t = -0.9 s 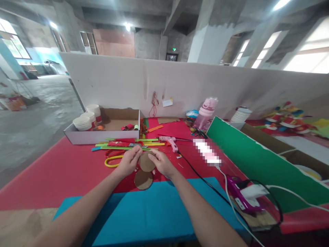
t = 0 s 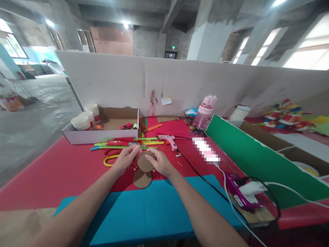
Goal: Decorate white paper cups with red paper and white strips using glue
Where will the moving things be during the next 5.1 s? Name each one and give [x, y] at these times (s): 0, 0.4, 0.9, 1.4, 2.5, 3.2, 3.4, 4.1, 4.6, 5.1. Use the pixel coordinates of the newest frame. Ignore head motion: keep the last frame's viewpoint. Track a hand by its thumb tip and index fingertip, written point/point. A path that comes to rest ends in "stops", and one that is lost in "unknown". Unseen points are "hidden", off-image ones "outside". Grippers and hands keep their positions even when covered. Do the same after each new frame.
round brown cardboard disc: [145, 162] [147, 150] [143, 158] [143, 159] [147, 154] [145, 159] [145, 160] [148, 159] [145, 156] [143, 162]
left hand: [141, 148]/[140, 156] [147, 155]/[144, 153] [141, 149]/[138, 155] [142, 150]/[139, 154] [144, 152]/[143, 153] [145, 152]/[147, 151] [145, 152]/[147, 153] [146, 152]/[147, 153] [143, 149]/[143, 150] [144, 153]/[144, 154]
right hand: [145, 156]/[144, 156] [151, 148]/[149, 147] [146, 154]/[146, 155] [145, 155]/[146, 158] [150, 149]/[149, 152] [151, 150]/[149, 155] [150, 152]/[150, 158] [153, 146]/[153, 153] [158, 143]/[159, 148] [149, 153]/[153, 160]

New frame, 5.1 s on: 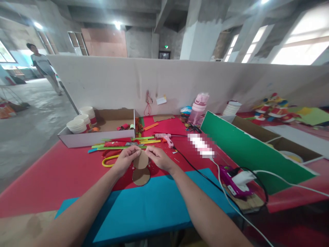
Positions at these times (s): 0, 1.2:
right hand: [145, 151]/[150, 158] [147, 148]/[149, 151]

